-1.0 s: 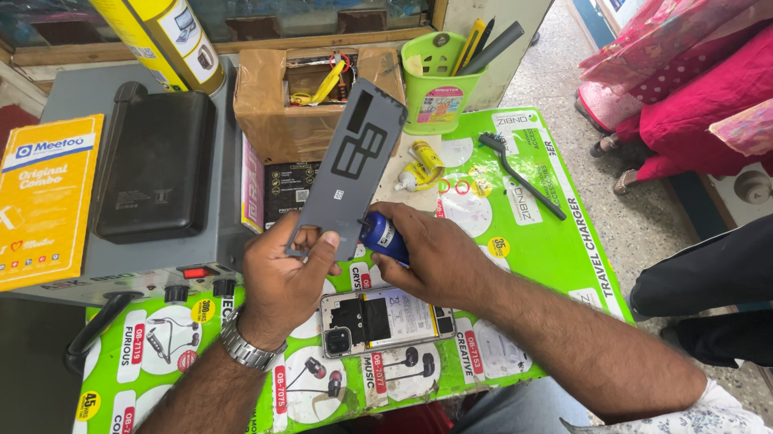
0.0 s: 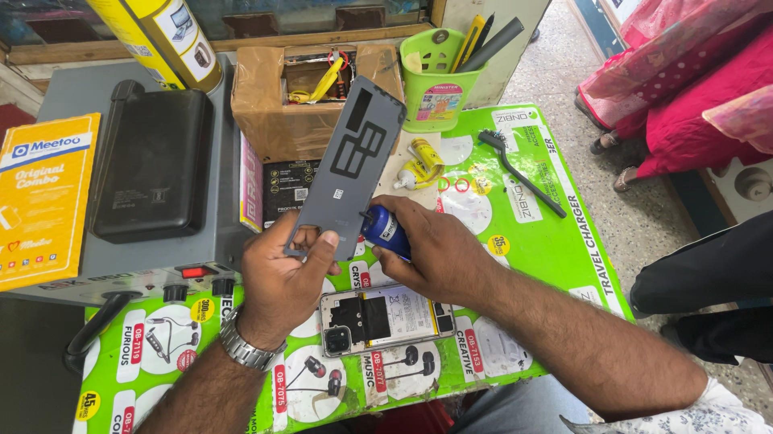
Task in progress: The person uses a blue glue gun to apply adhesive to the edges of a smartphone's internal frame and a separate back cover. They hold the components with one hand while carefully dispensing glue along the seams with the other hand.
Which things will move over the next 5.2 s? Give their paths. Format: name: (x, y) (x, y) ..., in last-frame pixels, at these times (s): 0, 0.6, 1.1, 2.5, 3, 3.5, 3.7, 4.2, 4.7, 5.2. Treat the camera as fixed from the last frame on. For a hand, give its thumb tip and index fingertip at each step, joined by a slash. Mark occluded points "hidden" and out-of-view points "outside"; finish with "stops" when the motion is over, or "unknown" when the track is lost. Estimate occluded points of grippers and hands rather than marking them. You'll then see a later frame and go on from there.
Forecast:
blue glue dispenser: (388, 233) (388, 232) (398, 214) (390, 230) (388, 232) (389, 228) (389, 228) (389, 226) (387, 229) (392, 223)
right hand: (380, 255)/(377, 205) (380, 254)/(378, 205) (387, 236)/(390, 186) (383, 252)/(380, 201) (382, 256)/(379, 204) (381, 252)/(380, 202) stops

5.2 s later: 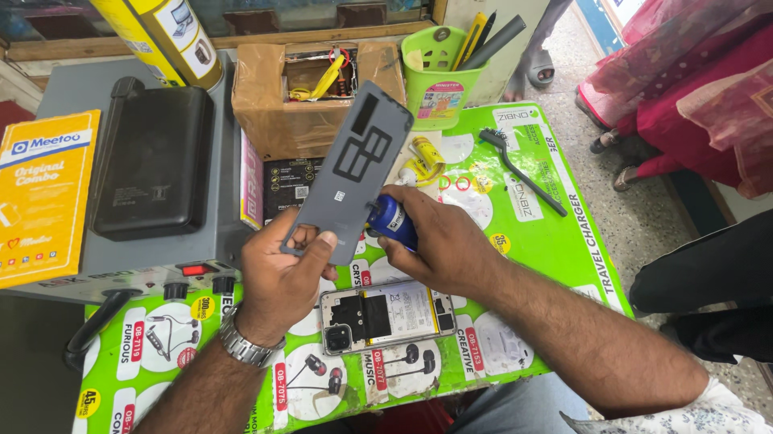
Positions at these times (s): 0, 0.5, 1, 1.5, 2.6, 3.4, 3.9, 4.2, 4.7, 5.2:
gray phone back cover: (351, 171) (350, 169) (350, 169) (348, 168) (343, 181) (374, 263) (374, 263) hidden hidden hidden
blue glue dispenser: (394, 222) (388, 228) (393, 222) (392, 222) (407, 218) (392, 228) (395, 243) (388, 255) stops
left hand: (331, 233)/(331, 235) (330, 232)/(330, 232) (330, 234)/(333, 232) (330, 234)/(333, 228) (323, 227)/(313, 238) (350, 240)/(341, 213) (362, 248)/(364, 236) (358, 255)/(352, 251) (352, 261)/(347, 252) (352, 264)/(345, 254)
right hand: (385, 245)/(385, 196) (383, 250)/(381, 199) (385, 246)/(383, 194) (387, 247)/(384, 196) (391, 253)/(390, 191) (392, 253)/(379, 199) (399, 269)/(374, 220) (395, 286)/(371, 229) (391, 292)/(370, 229) (390, 293)/(370, 229)

